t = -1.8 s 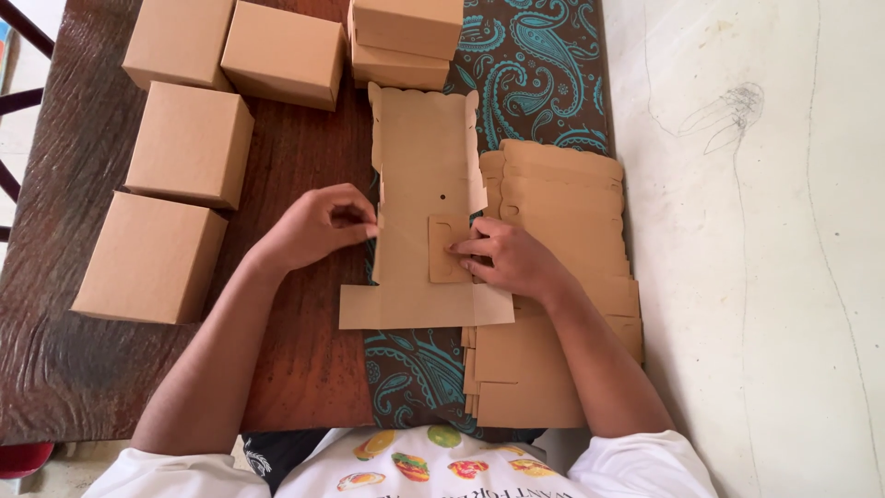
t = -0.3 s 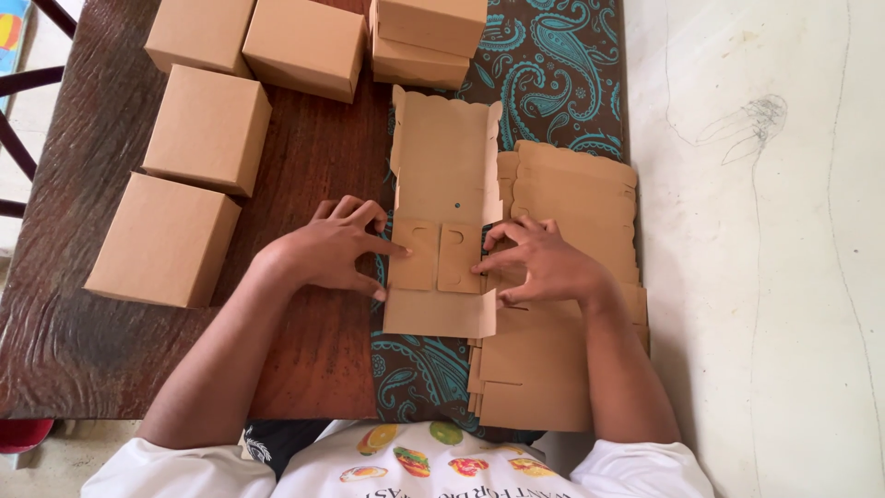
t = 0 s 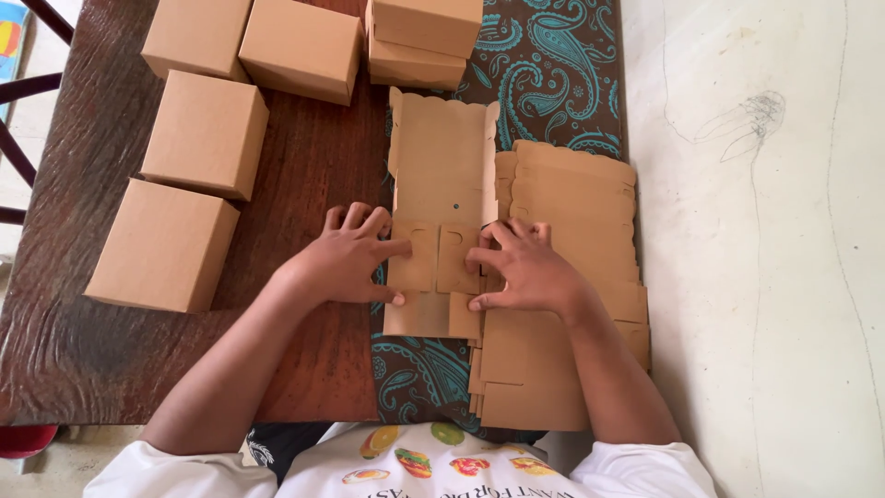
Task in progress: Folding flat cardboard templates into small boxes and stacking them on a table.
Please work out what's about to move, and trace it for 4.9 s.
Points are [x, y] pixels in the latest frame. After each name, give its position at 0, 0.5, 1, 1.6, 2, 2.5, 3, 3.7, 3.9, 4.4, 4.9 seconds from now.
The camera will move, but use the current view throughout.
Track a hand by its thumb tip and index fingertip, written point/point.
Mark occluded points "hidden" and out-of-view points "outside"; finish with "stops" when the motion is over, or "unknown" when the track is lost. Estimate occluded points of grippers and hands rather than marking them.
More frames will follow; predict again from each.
brown cardboard box template: [441, 217] [440, 218] [440, 215] [444, 218] [443, 212] [438, 215] [438, 216] [434, 213] [428, 214] [428, 216] [424, 226]
left hand: [403, 309]/[403, 258] [391, 332]/[411, 258] [439, 328]/[428, 253] [393, 247]/[375, 249] [408, 241]/[391, 220] [420, 227]/[421, 193] [419, 208]/[403, 216] [425, 149]/[426, 126] [395, 141]/[375, 85] [415, 127]/[411, 127] [411, 129]/[418, 118]
right hand: [471, 311]/[474, 269] [472, 323]/[474, 272] [457, 299]/[465, 238] [488, 265]/[494, 253] [502, 232]/[506, 216] [481, 221]/[484, 174] [493, 204]/[494, 190] [490, 140]/[485, 119] [494, 151]/[478, 127] [485, 128]/[478, 122] [477, 132]/[475, 122]

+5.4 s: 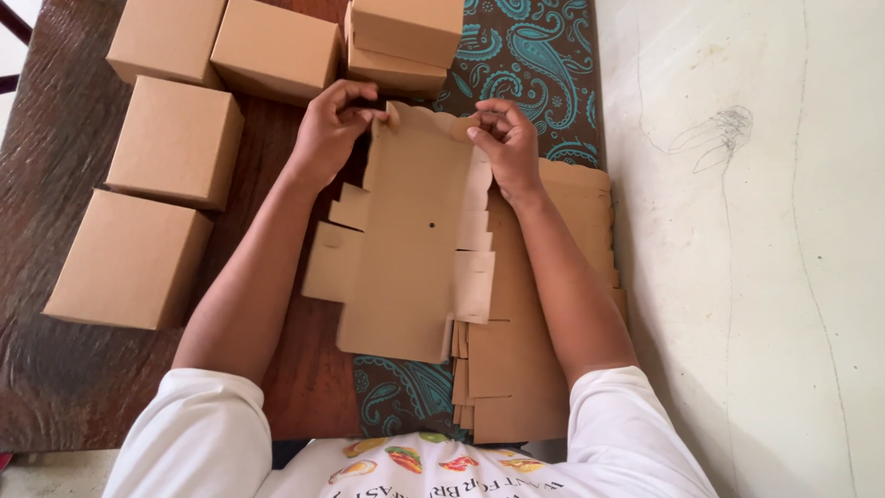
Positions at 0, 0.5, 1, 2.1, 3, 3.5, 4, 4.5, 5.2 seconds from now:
brown cardboard box template: [411, 232] [413, 232] [410, 235] [414, 208] [412, 209] [410, 210] [414, 207] [412, 208] [412, 215]
left hand: [368, 113]/[372, 102] [378, 130]/[395, 125] [390, 138]/[393, 125] [377, 153]/[391, 140] [384, 150]/[377, 122] [383, 144]/[374, 127] [389, 139]/[383, 131] [386, 137]/[382, 128] [392, 151]/[374, 148]
right hand: [470, 129]/[478, 109] [475, 128]/[476, 118] [469, 152]/[461, 110] [471, 155]/[463, 140] [474, 164]/[475, 138] [474, 163]/[473, 137] [480, 157]/[477, 130] [478, 153]/[477, 124] [467, 170]/[457, 148]

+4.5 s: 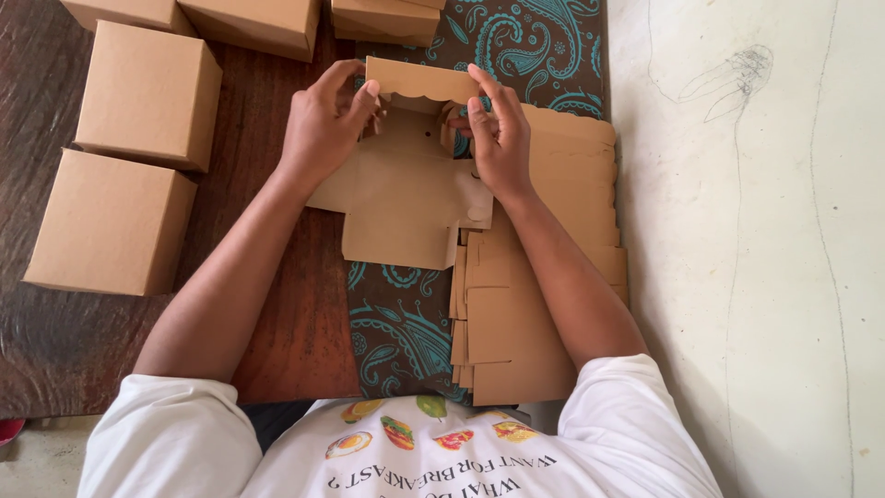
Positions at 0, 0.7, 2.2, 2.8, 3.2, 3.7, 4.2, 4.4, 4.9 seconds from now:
left hand: [376, 85]/[371, 75] [382, 101]/[362, 97] [386, 118]/[377, 100] [402, 123]/[389, 106] [385, 146]/[391, 119] [335, 217]/[373, 120] [377, 232]/[382, 130] [389, 231]/[383, 122] [387, 195]/[424, 176]
right hand: [475, 101]/[474, 69] [463, 121]/[452, 96] [449, 177]/[437, 164] [443, 197]/[426, 189] [428, 231]/[428, 198] [428, 229]/[433, 201] [428, 220]/[445, 207] [436, 166]/[439, 144] [430, 137]/[430, 120]

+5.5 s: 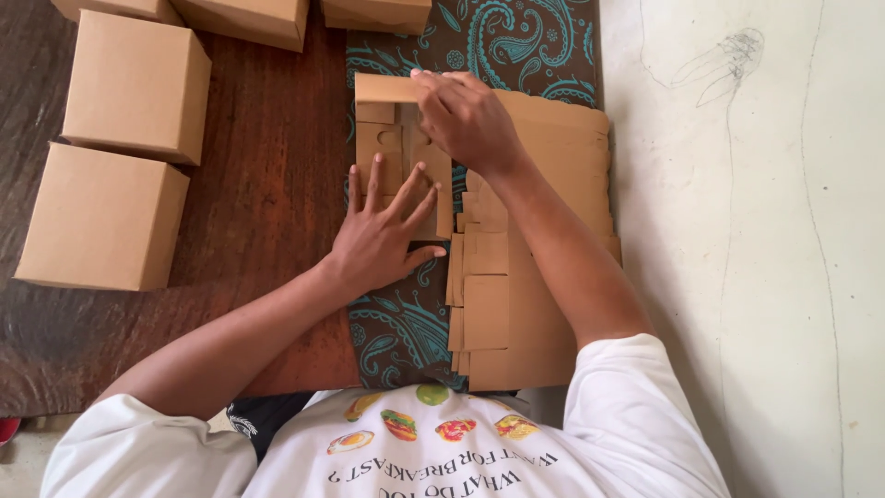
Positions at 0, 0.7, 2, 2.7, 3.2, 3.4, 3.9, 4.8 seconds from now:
brown cardboard box template: [402, 155] [402, 156] [400, 167] [406, 175] [406, 174] [406, 165] stops
left hand: [446, 253]/[434, 190] [443, 251]/[436, 189] [440, 246]/[465, 209] [437, 265]/[437, 219] [449, 278]/[440, 227] [449, 262]/[437, 209] [443, 270]/[433, 230] [437, 263]/[426, 230]
right hand: [425, 101]/[417, 95] [414, 117]/[408, 122] [403, 177]/[361, 110] [414, 210]/[368, 144] [412, 201]/[367, 142] [413, 190]/[372, 139] [414, 195]/[395, 153] [398, 209]/[395, 155]

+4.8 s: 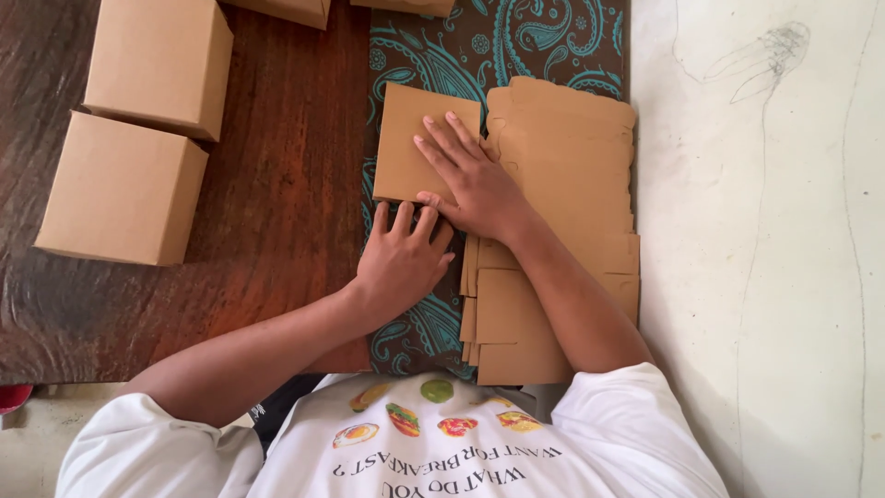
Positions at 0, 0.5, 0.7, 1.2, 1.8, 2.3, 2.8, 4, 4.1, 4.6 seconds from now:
brown cardboard box template: [427, 145] [426, 145] [427, 146] [441, 110] [419, 135] [407, 140] [401, 153] [409, 165] stops
left hand: [451, 252]/[442, 219] [452, 255]/[440, 224] [449, 253]/[438, 242] [420, 201]/[413, 190] [360, 219]/[348, 222] [378, 187]/[381, 167] [420, 126]/[435, 86] [459, 153]/[453, 121] [443, 136]/[451, 94] [453, 134]/[471, 73]
right hand: [415, 196]/[415, 141] [414, 205]/[410, 147] [436, 195]/[436, 119] [502, 121]/[533, 88] [494, 166]/[492, 174] [450, 153]/[443, 119] [447, 74]/[446, 25] [481, 61]/[464, 50] [480, 68]/[460, 63] [487, 74]/[468, 70]

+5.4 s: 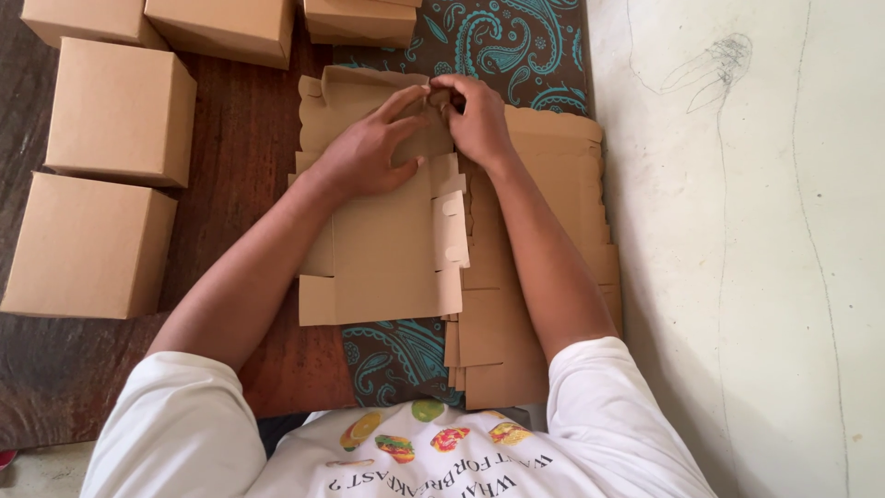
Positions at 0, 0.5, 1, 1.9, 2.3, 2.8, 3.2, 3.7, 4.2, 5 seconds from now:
left hand: [418, 159]/[431, 121] [422, 167]/[433, 137] [424, 177]/[439, 143] [349, 87]/[345, 75] [336, 95]/[334, 85] [333, 90]/[324, 64] [327, 90]/[325, 72] [332, 90]/[335, 82] [331, 90]/[334, 82] [325, 91]/[324, 95]
right hand: [445, 102]/[432, 81] [441, 96]/[443, 77] [445, 88]/[447, 87] [442, 98]/[441, 93] [361, 135]/[338, 84] [355, 132]/[339, 83] [353, 137]/[337, 88] [351, 143]/[336, 90] [349, 144]/[338, 80] [345, 163]/[337, 91]

